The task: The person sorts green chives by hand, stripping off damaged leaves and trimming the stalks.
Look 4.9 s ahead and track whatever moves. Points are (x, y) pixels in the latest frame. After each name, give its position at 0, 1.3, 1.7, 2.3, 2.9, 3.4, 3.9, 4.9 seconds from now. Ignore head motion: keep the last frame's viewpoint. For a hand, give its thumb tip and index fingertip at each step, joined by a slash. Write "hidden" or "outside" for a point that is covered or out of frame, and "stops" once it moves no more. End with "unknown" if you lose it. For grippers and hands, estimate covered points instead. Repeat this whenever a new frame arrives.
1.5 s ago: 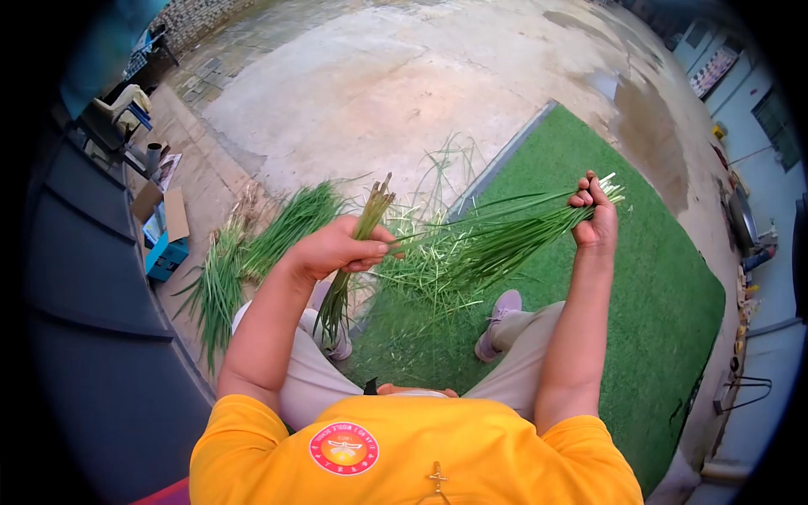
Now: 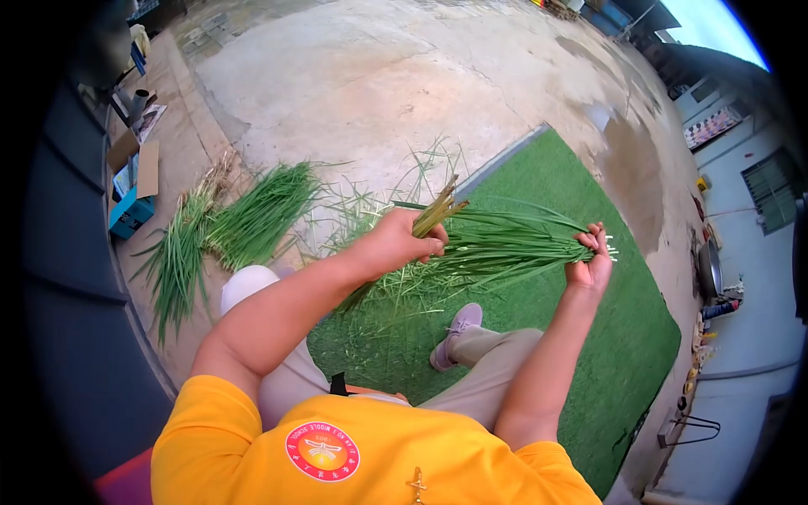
small bunch of chive stalks: (410, 235) (434, 244) (434, 239) (398, 197) (419, 214) (425, 204) (387, 167) (373, 202)
large bunch of green chives: (520, 245) (526, 241) (522, 239) (529, 224) (535, 208) (513, 210) (520, 211) (403, 286)
left hand: (442, 247)/(444, 242) (455, 258)/(454, 243) (461, 248)/(454, 248) (426, 198)/(423, 198) (449, 219)/(450, 220) (457, 208)/(450, 214) (410, 170)/(407, 174) (388, 135)/(412, 134)
right hand: (604, 230)/(600, 225) (600, 225)/(596, 221) (597, 223)/(594, 217) (604, 234)/(608, 232) (599, 228)/(602, 226) (576, 210)/(578, 209) (589, 217)/(595, 217) (370, 251)/(377, 249)

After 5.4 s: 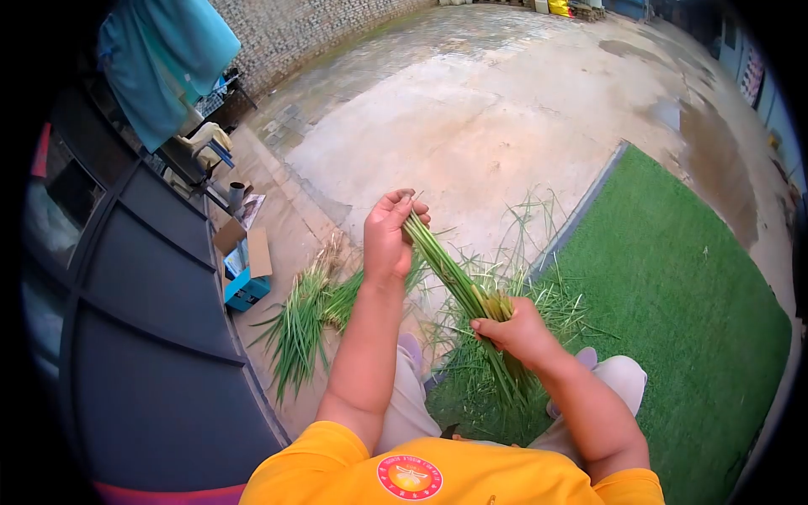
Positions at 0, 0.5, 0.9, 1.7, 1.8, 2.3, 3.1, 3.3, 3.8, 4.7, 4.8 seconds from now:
small bunch of chive stalks: (461, 288) (501, 278) (512, 274) (483, 292) (481, 296) (488, 301) (488, 303) (488, 302) (497, 304) stops
large bunch of green chives: (505, 347) (529, 345) (536, 345) (529, 359) (532, 361) (538, 366) stops
left hand: (408, 198)/(410, 192) (484, 243)/(477, 243) (493, 237)/(491, 239) (383, 201)/(383, 199) (376, 201)/(378, 200) (404, 213)/(407, 208) (458, 246)/(459, 247) (453, 240)/(456, 239) (415, 216)/(420, 215) (460, 260)/(458, 261) (460, 255)/(457, 260)
right hand: (474, 325)/(479, 322) (502, 315)/(506, 314) (510, 313)/(515, 312) (498, 340)/(506, 338) (500, 343)/(505, 338) (506, 349)/(511, 345) (509, 349)/(513, 346) (511, 348)/(515, 344) (516, 349)/(518, 340) stops

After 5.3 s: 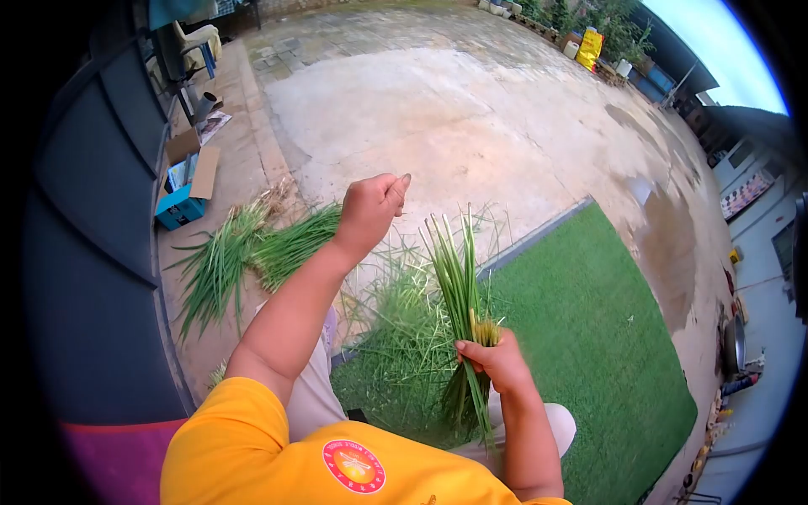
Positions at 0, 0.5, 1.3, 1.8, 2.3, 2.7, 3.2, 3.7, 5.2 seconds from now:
small bunch of chive stalks: (460, 303) (449, 301) (454, 303) (471, 299) (471, 298) (479, 295) (479, 294) (467, 296) (429, 309)
left hand: (407, 183)/(399, 200) (424, 233)/(423, 230) (434, 248)/(430, 242) (395, 188)/(391, 177) (442, 220)/(434, 228) (453, 234)/(451, 239) (404, 184)/(404, 191) (452, 236)/(455, 244) (438, 231)/(431, 231)
right hand: (459, 346)/(464, 344) (448, 345)/(453, 341) (453, 345)/(461, 344) (466, 347)/(474, 345) (465, 344)/(472, 344) (474, 343)/(477, 336) (473, 339)/(476, 329) (457, 339)/(464, 337) (439, 359)/(444, 353)

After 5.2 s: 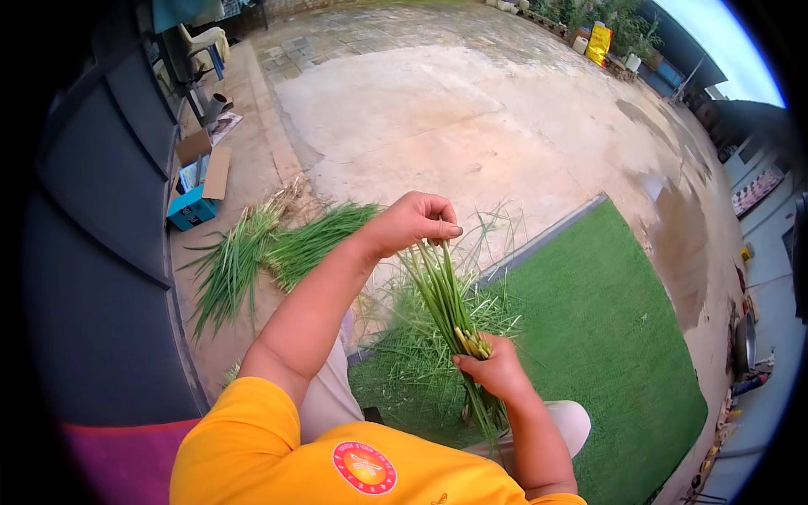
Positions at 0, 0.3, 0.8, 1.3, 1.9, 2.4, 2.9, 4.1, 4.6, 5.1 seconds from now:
small bunch of chive stalks: (448, 309) (461, 302) (448, 308) (463, 308) (462, 300) (477, 281) (440, 267) (414, 230) (469, 266) (458, 247)
large bunch of green chives: (482, 385) (491, 384) (486, 383) (495, 381) (493, 377) (487, 362) (526, 320) (567, 309) (560, 317) (566, 331)
left hand: (458, 231)/(451, 232) (406, 167)/(402, 172) (437, 249)/(435, 249) (389, 162)/(383, 181) (431, 228)/(424, 232) (486, 260)/(486, 269) (463, 237)/(467, 241) (442, 191)/(444, 197) (498, 279)/(503, 267) (493, 246)/(493, 254)
right hand: (458, 360)/(463, 354) (468, 355)/(474, 350) (460, 357)/(464, 350) (472, 357)/(477, 353) (474, 354)/(479, 350) (468, 326)/(473, 321) (547, 266)/(542, 258) (652, 304)/(646, 298) (643, 298)/(638, 294) (615, 288)/(608, 290)

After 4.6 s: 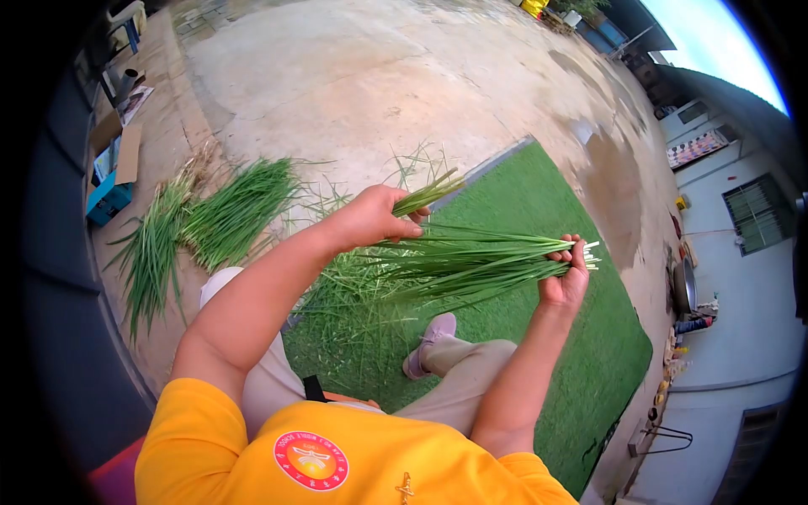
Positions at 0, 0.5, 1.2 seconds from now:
small bunch of chive stalks: (385, 215) (369, 193) (267, 170)
large bunch of green chives: (492, 263) (501, 279) (442, 260)
left hand: (419, 226)/(423, 213) (409, 190)/(410, 199) (276, 110)/(287, 117)
right hand: (583, 242)/(577, 238) (553, 232)/(545, 233) (506, 204)/(495, 210)

